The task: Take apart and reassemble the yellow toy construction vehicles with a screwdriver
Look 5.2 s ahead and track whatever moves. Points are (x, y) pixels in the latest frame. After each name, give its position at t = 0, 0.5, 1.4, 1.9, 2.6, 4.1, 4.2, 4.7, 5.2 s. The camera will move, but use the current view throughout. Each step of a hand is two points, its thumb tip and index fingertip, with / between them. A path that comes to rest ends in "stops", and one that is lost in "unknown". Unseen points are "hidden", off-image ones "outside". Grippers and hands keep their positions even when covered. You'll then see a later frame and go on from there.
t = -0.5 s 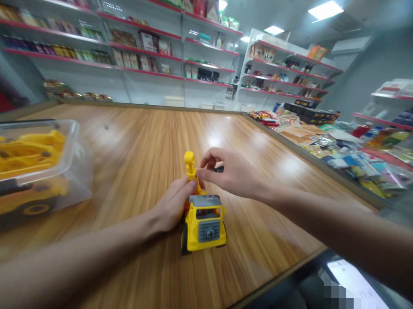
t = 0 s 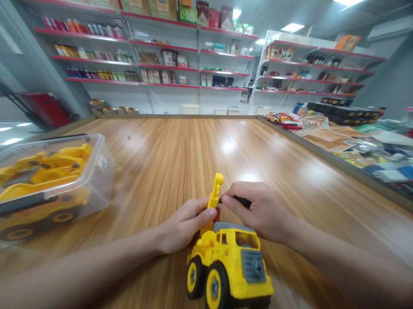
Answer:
yellow toy crane truck: (227, 257) (224, 257) (217, 213) (215, 207) (215, 201) (213, 208) (214, 210) (212, 209) (206, 220)
black screwdriver: (239, 201) (239, 206) (244, 197) (243, 191) (244, 187) (238, 200) (241, 194) (242, 192) (242, 190)
grey toy screw: hidden hidden hidden (215, 187) (217, 186) hidden hidden hidden (204, 207)
left hand: (217, 211)/(217, 226) (217, 209)/(217, 224) (223, 235)/(223, 191) (214, 225)/(216, 196) (205, 208)/(195, 170) (191, 217)/(214, 200) (197, 222)/(211, 194) (219, 235)/(221, 185) (213, 250)/(214, 185)
right hand: (226, 200)/(223, 208) (224, 205)/(221, 212) (230, 196)/(226, 198) (228, 190)/(225, 191) (229, 188)/(219, 177) (226, 199)/(221, 203) (229, 195)/(225, 200) (225, 223)/(209, 203) (231, 188)/(230, 197)

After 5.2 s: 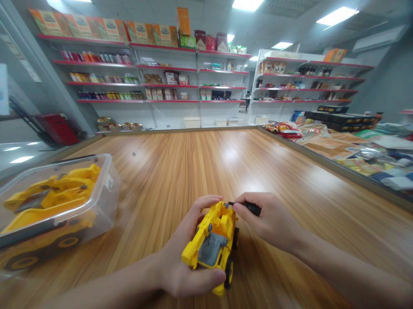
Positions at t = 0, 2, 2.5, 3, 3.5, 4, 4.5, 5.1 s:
black screwdriver: (248, 207) (215, 199) (235, 210) (239, 210) (241, 210) stops
grey toy screw: (210, 227) (202, 230) hidden hidden hidden hidden hidden hidden
left hand: (222, 276)/(220, 204) (218, 256)/(210, 194) (223, 276)/(219, 195) (227, 287)/(221, 194) (229, 294)/(224, 195) (227, 293)/(223, 195) (227, 289)/(223, 195) (229, 290)/(223, 194)
right hand: (236, 205)/(235, 214) (223, 204)/(227, 210) (229, 209)/(230, 216) (233, 209)/(229, 211) (231, 209)/(228, 211) (236, 205)/(243, 217) (237, 208)/(235, 209) (235, 206)/(230, 209)

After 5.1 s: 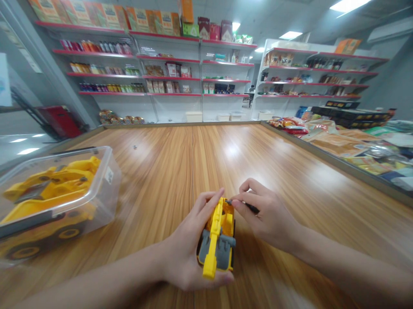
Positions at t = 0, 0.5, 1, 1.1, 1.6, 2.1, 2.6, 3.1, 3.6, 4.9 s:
yellow toy crane truck: (218, 238) (218, 238) (217, 234) (217, 234) (218, 235) (220, 239) (229, 265) (228, 279) (226, 275) (215, 273)
black screwdriver: (247, 206) (248, 204) (246, 203) (249, 202) (249, 231) (247, 233) (252, 228) (248, 226) (246, 226) (248, 220)
grey toy screw: hidden hidden hidden hidden hidden hidden (227, 227) (227, 222) (228, 218) (226, 216)
left hand: (231, 288)/(227, 190) (229, 284)/(226, 191) (227, 280)/(224, 192) (227, 280)/(225, 192) (230, 279)/(230, 197) (233, 280)/(233, 197) (216, 234)/(231, 217) (216, 219)/(229, 252) (219, 213)/(229, 242) (217, 210)/(225, 234)
right hand: (238, 203)/(232, 206) (235, 202)/(230, 204) (239, 204)/(237, 205) (240, 204)/(237, 204) (236, 232)/(228, 237) (231, 232)/(230, 244) (234, 229)/(235, 242) (234, 226)/(232, 240) (235, 223)/(231, 232) (238, 217)/(241, 234)

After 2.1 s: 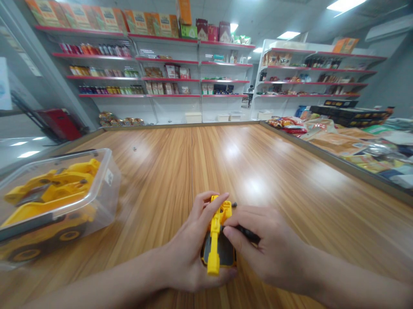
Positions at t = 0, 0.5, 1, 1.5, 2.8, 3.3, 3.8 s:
yellow toy crane truck: (219, 239) (227, 264) (227, 278) (225, 274) (214, 272) stops
black screwdriver: (246, 233) (250, 228) (246, 226) (245, 225) (246, 220) (247, 221) (245, 218)
grey toy screw: hidden (226, 227) (226, 222) (226, 218) (225, 216) (226, 216) (226, 211)
left hand: (233, 279)/(231, 197) (214, 234)/(230, 217) (215, 219)/(228, 252) (218, 213)/(228, 241) (216, 210)/(224, 234) stops
right hand: (230, 232)/(228, 243) (232, 228)/(233, 242) (232, 226)/(231, 239) (233, 223)/(230, 231) (236, 217)/(240, 234) (234, 217)/(236, 231) (231, 216)/(230, 219)

